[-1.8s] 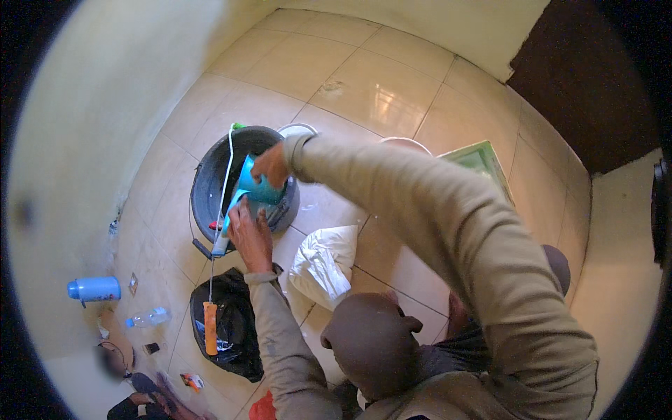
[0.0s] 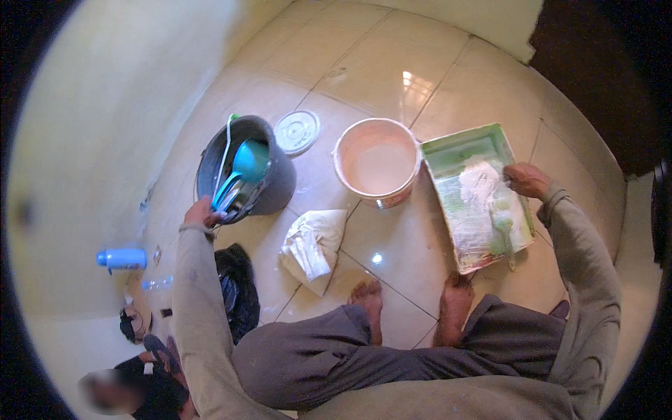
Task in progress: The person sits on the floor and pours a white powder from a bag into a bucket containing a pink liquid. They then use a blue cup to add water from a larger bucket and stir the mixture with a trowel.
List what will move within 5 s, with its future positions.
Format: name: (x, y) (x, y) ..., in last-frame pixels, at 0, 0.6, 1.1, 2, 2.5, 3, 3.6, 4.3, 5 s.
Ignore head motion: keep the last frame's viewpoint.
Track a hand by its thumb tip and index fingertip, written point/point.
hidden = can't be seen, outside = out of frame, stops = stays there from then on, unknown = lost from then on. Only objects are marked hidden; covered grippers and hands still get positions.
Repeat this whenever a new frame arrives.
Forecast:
flat metal scraper with blue end: (226, 203) (153, 196) (312, 98) (413, 148) (409, 156) (412, 163) (428, 155) (421, 137) (424, 146)
white paint bucket with pink interior: (377, 161) (377, 161) (377, 161) (389, 165) (390, 174) (396, 175) (413, 173) stops
left hand: (218, 219)/(210, 211) (107, 204)/(101, 204) (297, 80)/(277, 62) (352, 155)/(349, 144) (352, 167)/(347, 158) (362, 174)/(355, 167) (382, 178)/(372, 174) stops
right hand: (509, 183)/(510, 178) (477, 162)/(477, 158) (326, 134)/(323, 88) (414, 155)/(417, 149) (403, 172)/(396, 157) (418, 176)/(419, 166) (429, 173)/(430, 161) (419, 156)/(428, 146) (420, 160)/(429, 160)

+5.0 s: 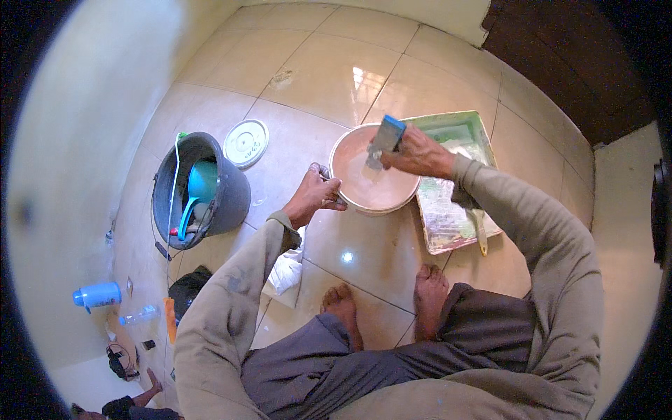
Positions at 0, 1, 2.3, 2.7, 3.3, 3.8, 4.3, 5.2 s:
teal plastic water dipper: (201, 185) (202, 185) (267, 127) (331, 130) (345, 129) (351, 126) (343, 123) (197, 199)
flat metal scraper with blue end: (384, 141) (401, 131) (412, 127) (413, 130) (413, 131) (412, 130) (415, 131) (384, 134)
left hand: (340, 180)/(331, 175) (185, 222)/(176, 216) (195, 186)/(192, 155) (264, 179)/(273, 143) (276, 172)/(290, 143) (278, 172)/(295, 141) (270, 174)/(269, 143) (177, 220)/(168, 219)
right hand: (382, 155)/(391, 154) (398, 145)/(396, 135) (410, 141)/(406, 134) (409, 146)/(414, 138) (410, 145)/(418, 141) (409, 146)/(410, 137) (411, 146)/(417, 142) (384, 147)/(396, 145)

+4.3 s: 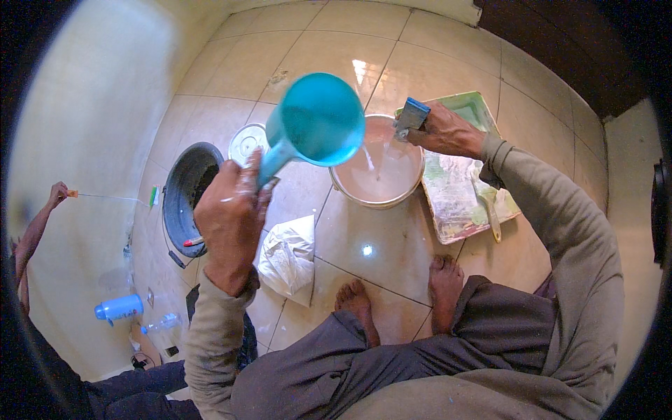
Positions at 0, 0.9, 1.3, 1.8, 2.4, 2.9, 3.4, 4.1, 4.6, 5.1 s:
teal plastic water dipper: (314, 123) (204, 209) (209, 201) (209, 201) (209, 201) (209, 201) (209, 201) hidden hidden hidden
flat metal scraper with blue end: (410, 119) (379, 126) (378, 128) (388, 128) (389, 121) (384, 131) (386, 122) (385, 127) (383, 109) (398, 102)
left hand: (263, 180)/(257, 150) (188, 231)/(179, 231) (285, 189)/(284, 179) (332, 148)/(332, 149) (336, 146)/(337, 147) (338, 142)/(341, 150) (335, 142)/(337, 146) (334, 139)/(336, 144) (342, 138)/(346, 144) (336, 139)/(341, 144)
right hand: (407, 135)/(414, 130) (380, 139)/(392, 135) (381, 144)/(386, 135) (391, 143)/(399, 136) (390, 142)/(393, 131) (387, 146)/(391, 137) (383, 140)/(390, 134) (380, 149)/(384, 141) (384, 132)/(392, 126) (387, 122)/(402, 123)

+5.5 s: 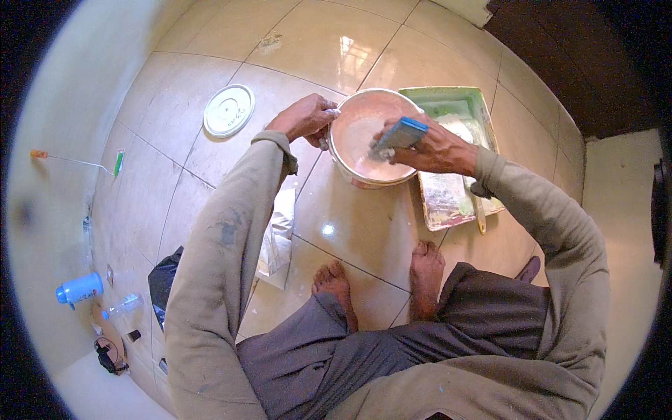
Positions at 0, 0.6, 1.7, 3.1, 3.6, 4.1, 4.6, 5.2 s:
flat metal scraper with blue end: (397, 138) (401, 113) (397, 108) (405, 90) (391, 104) (409, 113) (392, 99) (403, 147)
left hand: (341, 113)/(342, 117) (340, 112)/(342, 117) (337, 112)/(339, 118) (334, 114)/(338, 119) (339, 114)/(340, 119) (343, 113)/(345, 118) (339, 114)/(340, 119) (339, 126)/(341, 118)
right hand: (395, 154)/(382, 138) (400, 132)/(396, 119) (395, 128)/(404, 128) (394, 110)/(405, 113) (392, 122)/(396, 117) (405, 135)/(406, 120) (390, 123)/(398, 123) (400, 162)/(385, 149)

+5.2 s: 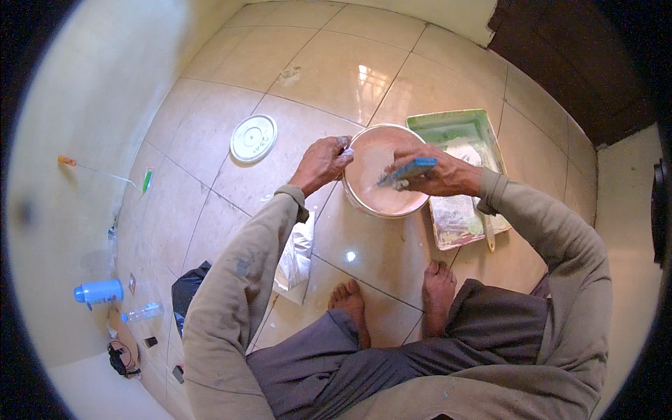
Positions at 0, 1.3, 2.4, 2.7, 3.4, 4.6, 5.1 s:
flat metal scraper with blue end: (407, 171) (424, 152) (422, 141) (427, 150) (419, 139) (416, 156) (422, 143)
white paint bucket with pink interior: (387, 171) (392, 171) (393, 171) (395, 171) (397, 174) stops
left hand: (352, 154)/(355, 146) (366, 151)/(363, 148) (362, 152)/(356, 156) (365, 154)/(356, 157) (364, 155)/(358, 160) (365, 157)/(360, 160) (370, 155)/(366, 159)
right hand: (405, 185)/(392, 173) (423, 162)/(419, 151) (416, 153)/(413, 146) (420, 168)/(418, 163) (415, 154)/(416, 154) (410, 171)/(405, 164) (417, 153)/(417, 151)

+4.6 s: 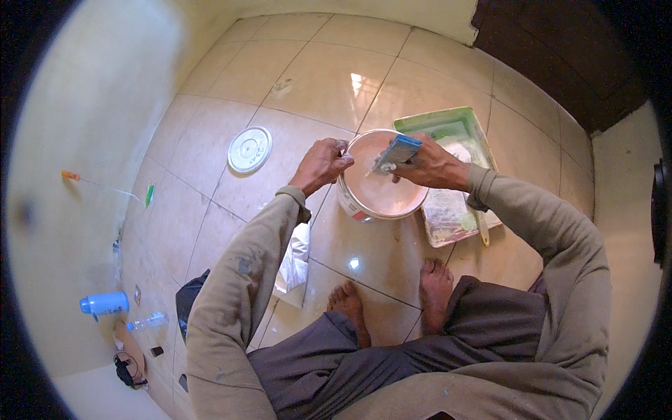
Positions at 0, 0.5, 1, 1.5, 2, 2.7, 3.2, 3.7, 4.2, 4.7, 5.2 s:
flat metal scraper with blue end: (397, 153) (403, 141) (403, 130) (406, 127) (409, 128) (409, 135) (395, 131) (400, 144) (404, 127) (389, 135) (403, 116)
right hand: (392, 168)/(387, 162) (399, 151)/(399, 150) (400, 147)/(403, 148) (400, 142)/(402, 147) (402, 145)/(410, 149) (402, 145)/(408, 149) (396, 147)/(402, 151) (398, 158)/(404, 159) (398, 145)/(406, 149) (392, 152)/(399, 154) (397, 132)/(404, 137)

